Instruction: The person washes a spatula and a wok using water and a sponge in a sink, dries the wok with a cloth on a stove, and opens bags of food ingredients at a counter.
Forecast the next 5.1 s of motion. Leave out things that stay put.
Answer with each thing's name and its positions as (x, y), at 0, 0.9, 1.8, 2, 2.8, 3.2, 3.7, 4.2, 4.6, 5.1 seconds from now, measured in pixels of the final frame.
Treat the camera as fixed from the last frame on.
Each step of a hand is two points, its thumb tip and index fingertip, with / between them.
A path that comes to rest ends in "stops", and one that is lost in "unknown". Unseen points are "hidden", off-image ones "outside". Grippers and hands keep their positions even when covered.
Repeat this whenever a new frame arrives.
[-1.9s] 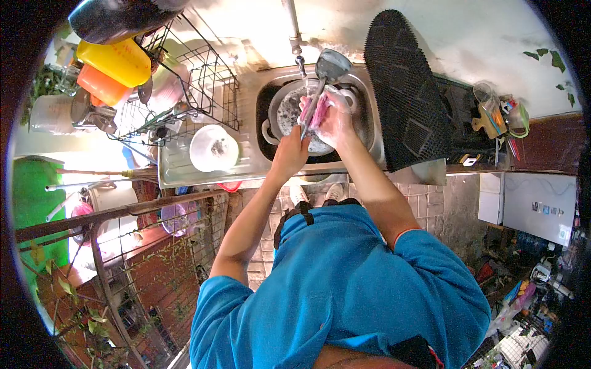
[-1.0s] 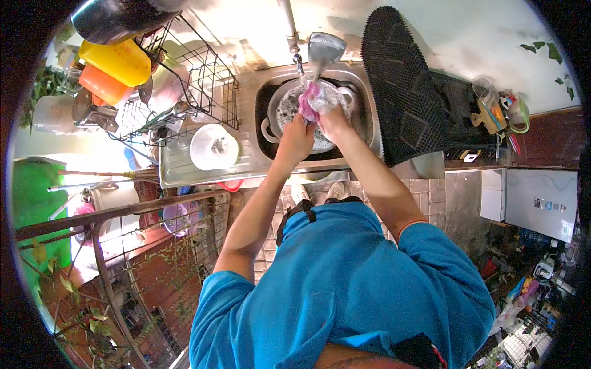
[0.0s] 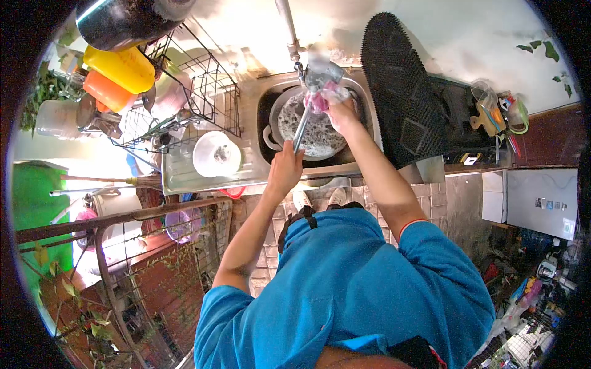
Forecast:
metal spatula: (307, 111) (306, 126) (278, 65) (289, 68) (298, 123) (292, 110) (287, 127) (286, 144) (273, 144) (270, 134)
pink soapy sponge: (323, 97) (336, 88) (317, 122) (321, 111) (344, 131) (350, 126) (341, 117) (219, 133) (216, 157) (216, 157)
left hand: (301, 151)/(292, 150) (297, 169)/(288, 168) (289, 96)/(298, 101) (296, 104)/(301, 101) (290, 141)/(288, 144) (278, 130)/(279, 121) (272, 148)/(272, 142) (279, 169)/(279, 161) (265, 172)/(265, 167) (256, 164)/(256, 159)
right hand: (321, 93)/(320, 91) (325, 87)/(327, 84) (303, 123)/(304, 115) (306, 114)/(307, 109) (333, 125)/(337, 120) (338, 117)/(345, 111) (326, 119)/(336, 101) (206, 149)/(206, 136) (277, 108)/(277, 110) (298, 96)/(295, 97)

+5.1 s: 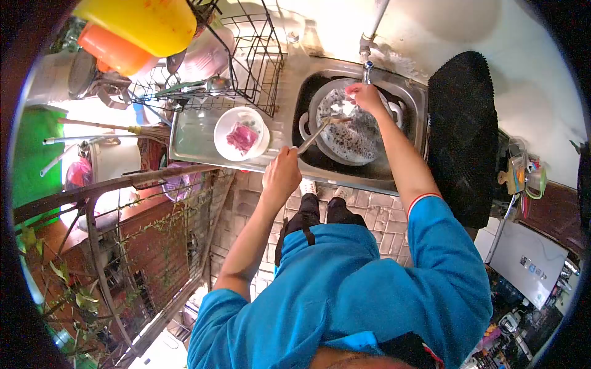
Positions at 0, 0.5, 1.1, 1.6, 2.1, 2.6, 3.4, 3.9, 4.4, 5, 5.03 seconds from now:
metal spatula: (316, 135) (325, 124) (339, 109) (338, 98) (343, 98) (364, 110) (384, 136) (381, 129) (381, 128) (386, 127) (386, 127)
left hand: (292, 164)/(292, 157) (301, 150)/(303, 143) (311, 133)/(315, 125) (310, 117)/(314, 113) (311, 108)/(317, 102) (336, 94)/(342, 87) (373, 81)/(379, 92) (369, 73)/(366, 80) (352, 78)/(361, 79) (366, 83)/(373, 82) (367, 83)/(373, 82)
right hand: (350, 92)/(346, 91) (352, 79)/(341, 82) (358, 92)/(354, 94) (360, 82)/(358, 91) (372, 83)/(369, 91) (394, 129)/(387, 126) (409, 173)/(413, 173) (410, 170)/(413, 172) (412, 171)/(408, 168) stops

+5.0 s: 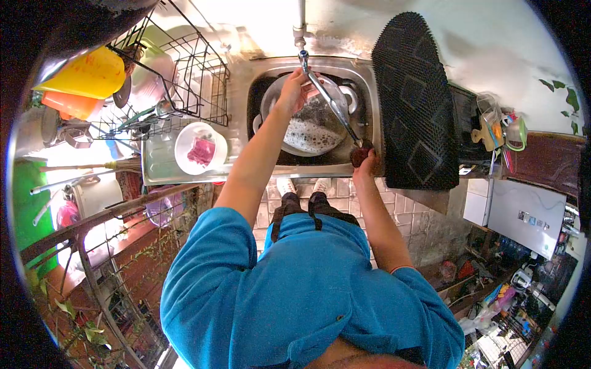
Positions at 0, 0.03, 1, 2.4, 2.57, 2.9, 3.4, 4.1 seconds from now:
metal spatula: (336, 110) (336, 110) (322, 101) (311, 84) (306, 81) (278, 79) (269, 82) (274, 89)
left hand: (305, 72)/(312, 70) (306, 72)/(312, 70) (286, 69)/(292, 68) (276, 61)/(271, 55) (275, 63)/(269, 56) (248, 71)/(239, 63) (236, 85)/(224, 81) (237, 95)/(228, 92)
right hand: (373, 147)/(370, 145) (373, 147)/(370, 146) (356, 126)/(354, 127) (339, 98)/(346, 100) (326, 93)/(338, 94) (305, 85)/(305, 83) (301, 76)/(303, 73) (330, 84)/(325, 81)

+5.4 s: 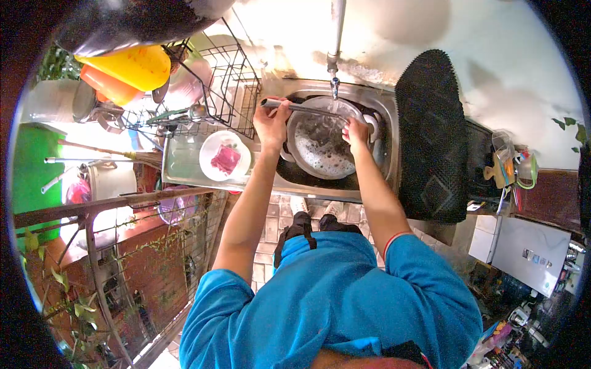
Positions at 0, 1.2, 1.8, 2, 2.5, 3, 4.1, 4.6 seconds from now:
metal spatula: (316, 111) (355, 139) (362, 141) (359, 136) (352, 134) (341, 120) (318, 100) (337, 111)
left hand: (288, 103)/(284, 100) (339, 106)/(336, 102) (338, 94)/(347, 99) (335, 86)/(343, 90) (323, 86)/(335, 94) (330, 99)/(330, 94) (308, 87)/(299, 82) (327, 98)/(322, 96)
right hand: (349, 117)/(345, 123) (376, 170)/(391, 166) (375, 175)/(393, 170) (372, 173)/(389, 166) (367, 166)/(381, 159) (360, 146)/(374, 138) (342, 108)/(355, 108) (372, 132)/(376, 130)

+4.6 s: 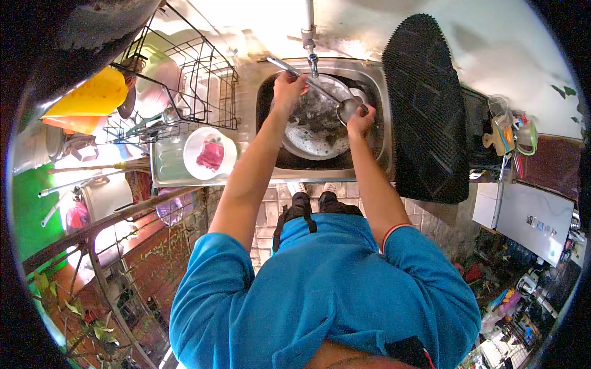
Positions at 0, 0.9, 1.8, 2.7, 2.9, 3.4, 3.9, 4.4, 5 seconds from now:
metal spatula: (319, 89) (336, 100) (335, 95) (309, 78) (301, 75) (270, 87) (277, 88) (273, 91) (282, 96)
left hand: (306, 76)/(301, 75) (319, 80)/(316, 73) (312, 77)/(308, 68) (294, 68)/(286, 59) (280, 66)/(272, 57) (249, 90)/(237, 85) (254, 91)/(244, 87) (255, 97)/(245, 97) (258, 96)/(247, 93)
right hand: (360, 106)/(365, 104) (355, 144)/(359, 142) (355, 141)/(358, 136) (309, 96)/(310, 81) (317, 97)/(318, 84) (306, 75)/(306, 84) (314, 72)/(315, 79) (300, 70)/(305, 78) (323, 85)/(326, 88)

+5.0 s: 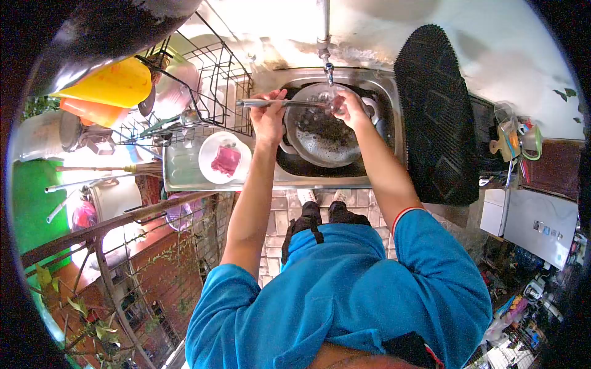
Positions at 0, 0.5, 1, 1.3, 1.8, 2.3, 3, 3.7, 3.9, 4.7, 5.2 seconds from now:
metal spatula: (298, 103) (331, 107) (348, 118) (351, 119) (359, 126) (358, 128) (356, 127) (320, 100) (305, 97) (296, 117) (336, 145)
left hand: (276, 102)/(266, 99) (299, 88)/(291, 82) (331, 92)/(327, 80) (333, 91)/(328, 85) (340, 91)/(336, 90) (336, 92)/(334, 90) (336, 94)/(334, 86) (299, 81)/(288, 79) (284, 85)/(271, 84) (286, 114)/(265, 110) (342, 179)/(343, 169)
right hand: (338, 93)/(340, 97) (367, 132)/(375, 120) (373, 153)/(383, 145) (371, 156)/(381, 149) (376, 160)/(386, 163) (375, 158)/(384, 160) (372, 159)/(379, 158) (345, 116)/(348, 108) (340, 97)/(339, 95) (339, 118)/(339, 119) (332, 141)/(327, 138)

